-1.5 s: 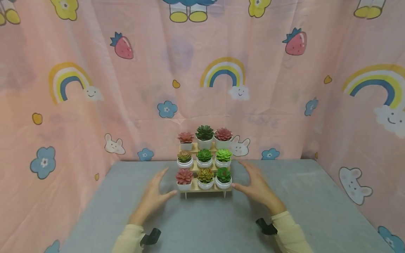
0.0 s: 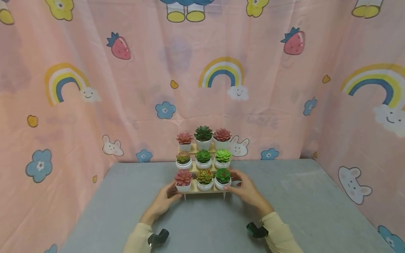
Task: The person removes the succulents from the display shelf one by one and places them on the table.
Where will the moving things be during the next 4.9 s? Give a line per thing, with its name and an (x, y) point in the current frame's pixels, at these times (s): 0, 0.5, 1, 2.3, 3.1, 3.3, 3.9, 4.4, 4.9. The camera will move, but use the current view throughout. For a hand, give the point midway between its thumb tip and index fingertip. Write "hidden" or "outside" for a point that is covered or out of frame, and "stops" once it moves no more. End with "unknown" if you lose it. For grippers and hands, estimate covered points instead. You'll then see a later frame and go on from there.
dark green succulent in round white pot: (223, 179) (222, 180) (226, 180) (252, 178) (251, 183) stops
right hand: (230, 178) (228, 179) (231, 178) (258, 177) (256, 182) (256, 182) (258, 174) (251, 169) (233, 178)

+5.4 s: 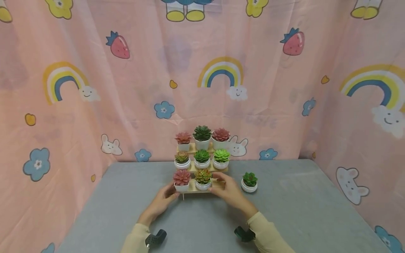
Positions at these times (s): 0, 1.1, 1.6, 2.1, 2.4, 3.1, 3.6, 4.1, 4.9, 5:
yellow-brown succulent in round white pot: (202, 180) (209, 182) (224, 182) (240, 178) (250, 177) (268, 172) (269, 177) (268, 180) stops
right hand: (216, 180) (214, 180) (230, 181) (244, 176) (254, 175) (273, 171) (275, 175) (274, 178) stops

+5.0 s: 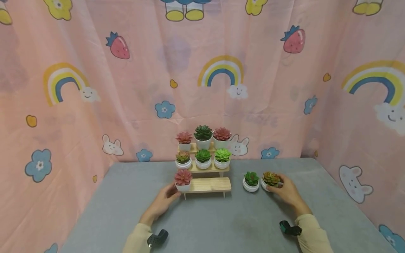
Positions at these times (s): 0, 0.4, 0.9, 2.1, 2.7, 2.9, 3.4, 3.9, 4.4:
pink succulent in square white pot: (183, 181) (183, 181) (183, 181) (183, 181) (183, 181) (183, 181) (183, 181) (183, 181) (191, 186)
right hand: (276, 179) (276, 176) (274, 169) (236, 173) (210, 178) (201, 179) (192, 178) (190, 180) (197, 184)

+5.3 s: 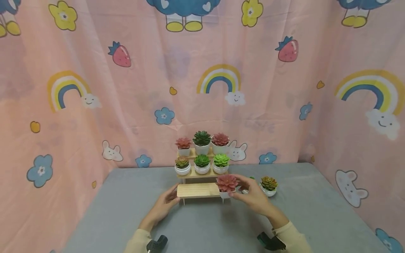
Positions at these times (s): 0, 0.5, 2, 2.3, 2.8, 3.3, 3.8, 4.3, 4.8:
pink succulent in square white pot: (227, 186) (249, 179) (290, 180) (288, 184) stops
right hand: (233, 182) (255, 176) (298, 178) (296, 181) (295, 182) (296, 183) (297, 182) (299, 178) (301, 173)

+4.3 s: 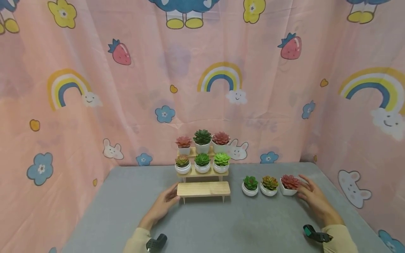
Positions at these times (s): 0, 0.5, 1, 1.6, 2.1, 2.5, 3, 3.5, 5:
lime green succulent in round white pot: (221, 162) (221, 162) (221, 162) (221, 162) (221, 162) (221, 162) (221, 163) (222, 163) (236, 174)
right hand: (301, 178) (303, 173) (296, 168) (274, 171) (253, 169) (235, 164) (228, 161) (227, 160) (240, 174)

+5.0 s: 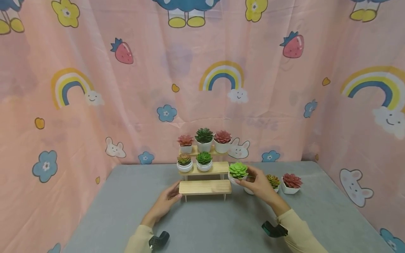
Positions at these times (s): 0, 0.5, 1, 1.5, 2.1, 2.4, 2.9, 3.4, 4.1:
lime green succulent in round white pot: (237, 173) (244, 183) (254, 198) (256, 205) (258, 204) (258, 205) (258, 205) (258, 205) hidden
right hand: (241, 172) (249, 182) (259, 194) (261, 200) (264, 200) (269, 194) (263, 183) (238, 169) (218, 162)

